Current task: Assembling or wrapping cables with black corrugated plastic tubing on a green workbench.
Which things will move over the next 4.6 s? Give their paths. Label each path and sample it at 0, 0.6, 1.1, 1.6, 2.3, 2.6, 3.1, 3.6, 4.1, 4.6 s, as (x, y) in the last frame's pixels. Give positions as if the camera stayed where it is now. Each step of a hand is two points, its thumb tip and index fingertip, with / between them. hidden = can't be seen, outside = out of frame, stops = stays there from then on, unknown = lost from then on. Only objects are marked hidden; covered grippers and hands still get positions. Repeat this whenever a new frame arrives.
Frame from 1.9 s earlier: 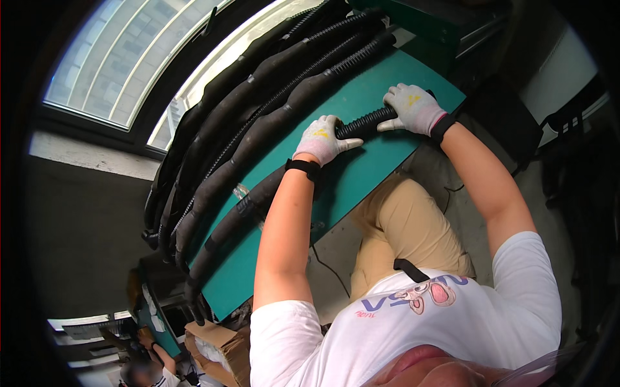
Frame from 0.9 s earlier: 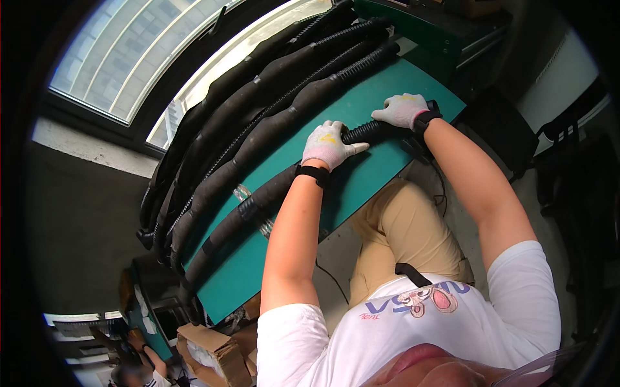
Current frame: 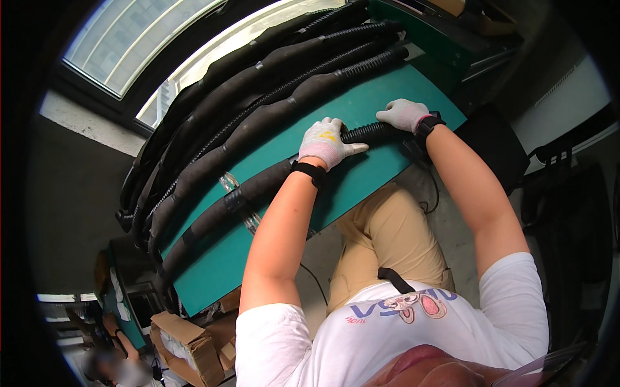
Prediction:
right hand: (378, 116)/(387, 116) (397, 134)/(384, 118) (384, 117)/(387, 117) (399, 135)/(391, 117) (389, 116)/(389, 117) (399, 130)/(390, 113) (396, 126)/(391, 116) (403, 124)/(392, 115) (397, 114)/(394, 118) (406, 118)/(396, 116)

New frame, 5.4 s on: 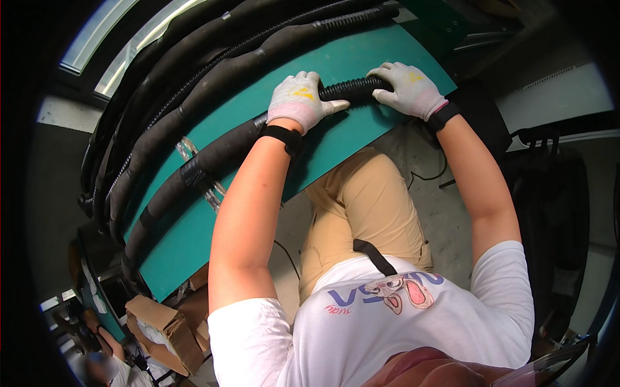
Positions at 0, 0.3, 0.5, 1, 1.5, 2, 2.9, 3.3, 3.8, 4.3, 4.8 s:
right hand: (378, 93)/(372, 74) (373, 77)/(373, 76) (369, 73)/(375, 77) (371, 86)/(366, 80) (371, 98)/(364, 77) (362, 85)/(364, 79) (360, 99)/(357, 79) (353, 87)/(355, 78) (357, 86)/(360, 80) (350, 89)/(354, 79) (345, 82)/(354, 79)

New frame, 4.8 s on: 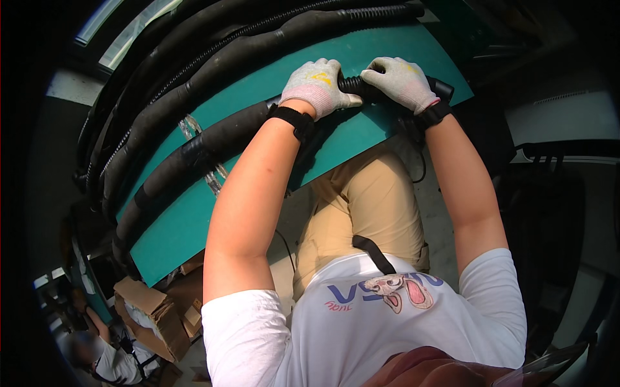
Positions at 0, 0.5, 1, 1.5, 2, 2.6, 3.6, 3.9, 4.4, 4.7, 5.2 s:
black corrugated hose with fabric sleeve: (248, 120) (248, 120) (247, 121) (248, 121) (244, 123) (243, 122) (226, 130) (230, 127) (238, 127) stops
left hand: (358, 101)/(332, 73) (358, 102)/(334, 74) (358, 101)/(334, 75) (359, 100)/(333, 73) (357, 94)/(335, 77) (349, 72)/(331, 69) (340, 90)/(338, 76) (341, 79)/(338, 75) (346, 90)/(337, 76) (345, 95)/(337, 78) (342, 74)/(332, 73)
right hand: (364, 75)/(372, 72) (365, 91)/(370, 76) (364, 95)/(368, 75) (359, 83)/(368, 74) (358, 77)/(368, 74) (364, 96)/(364, 75) (350, 87)/(364, 76) (357, 100)/(363, 75) (354, 90)/(360, 77) (356, 82)/(361, 78) (361, 91)/(359, 76)

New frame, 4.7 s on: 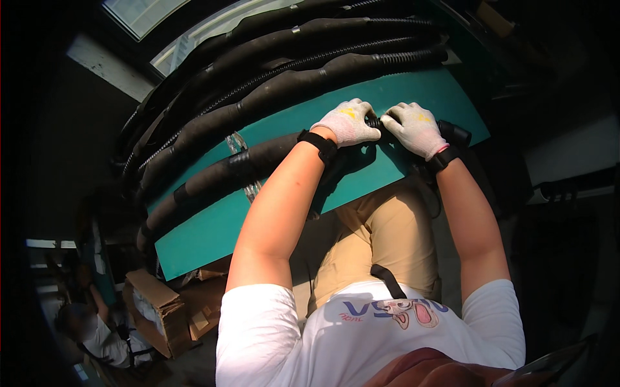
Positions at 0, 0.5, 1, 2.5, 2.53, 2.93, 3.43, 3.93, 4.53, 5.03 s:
black corrugated hose with fabric sleeve: (276, 151) (277, 149) (264, 150) (270, 149) (271, 150) (257, 149) (244, 156) (245, 155) (245, 156) (246, 149)
left hand: (375, 133)/(369, 116) (374, 113)/(365, 112) (364, 133)/(372, 116) (358, 122)/(352, 119) (358, 121)/(352, 119) (354, 126)/(350, 120) (351, 145)/(353, 122) (352, 149)/(356, 126) (352, 157)/(357, 131) (352, 149)/(358, 132)
right hand: (385, 121)/(390, 118) (389, 130)/(388, 116) (387, 118)/(388, 117) (367, 124)/(371, 118) (367, 122)/(371, 117) (370, 117)/(374, 114) (378, 119)/(371, 118) (374, 109)/(371, 120) (383, 146)/(376, 126) (378, 133)/(374, 127)

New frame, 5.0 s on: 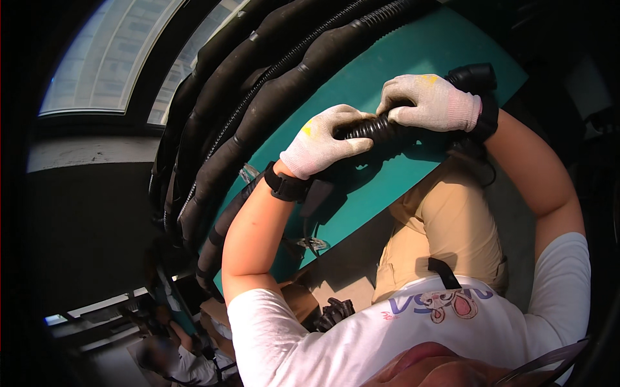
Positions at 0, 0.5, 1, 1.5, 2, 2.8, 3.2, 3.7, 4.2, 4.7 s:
black corrugated hose with fabric sleeve: (254, 189) (250, 188) (246, 192) (252, 185) (254, 182) (245, 186) (246, 184) (242, 188) (238, 200) (262, 179)
left hand: (368, 147)/(371, 121) (356, 130)/(370, 120) (358, 141)/(371, 120) (370, 136)/(367, 118) (361, 121)/(365, 118) (369, 117)/(362, 116) (364, 114)/(359, 113) (357, 100)/(357, 108) (322, 111)/(316, 92) (337, 126)/(334, 116)
right hand: (394, 117)/(388, 108) (408, 107)/(386, 110) (406, 119)/(385, 108) (409, 100)/(387, 106) (408, 117)/(381, 105) (389, 123)/(379, 102) (384, 95)/(379, 98) (397, 124)/(375, 101) (398, 113)/(377, 95) (391, 112)/(379, 95)

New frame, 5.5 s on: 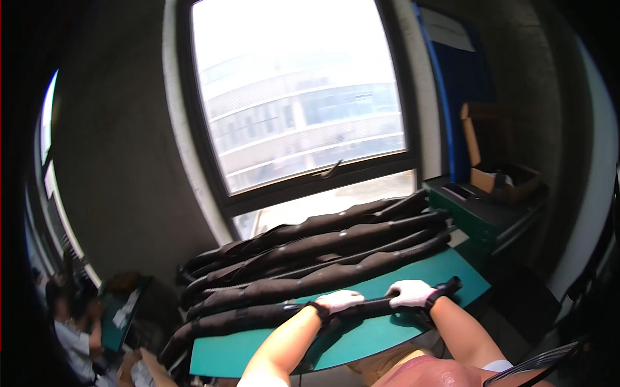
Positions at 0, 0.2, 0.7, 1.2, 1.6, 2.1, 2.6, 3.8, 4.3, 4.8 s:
black corrugated hose with fabric sleeve: (281, 313) (277, 315) (295, 315) (301, 316) (302, 316) (303, 316) (299, 316) (308, 314) (305, 311) (303, 312)
left hand: (363, 300)/(362, 303) (363, 301)/(361, 303) (366, 300)/(361, 305) (366, 301)/(361, 304) (366, 300)/(360, 303) (366, 300)/(360, 303) (365, 302)/(362, 304) (373, 303)/(369, 303) (370, 313)/(358, 304) (367, 313)/(362, 303)
right hand: (392, 305)/(389, 297) (390, 306)/(388, 297) (393, 305)/(390, 296) (394, 307)/(391, 298) (394, 306)/(390, 296) (395, 299)/(390, 296) (395, 299)/(391, 297) (388, 305)/(390, 298) (379, 306)/(383, 302) (381, 308)/(383, 303)

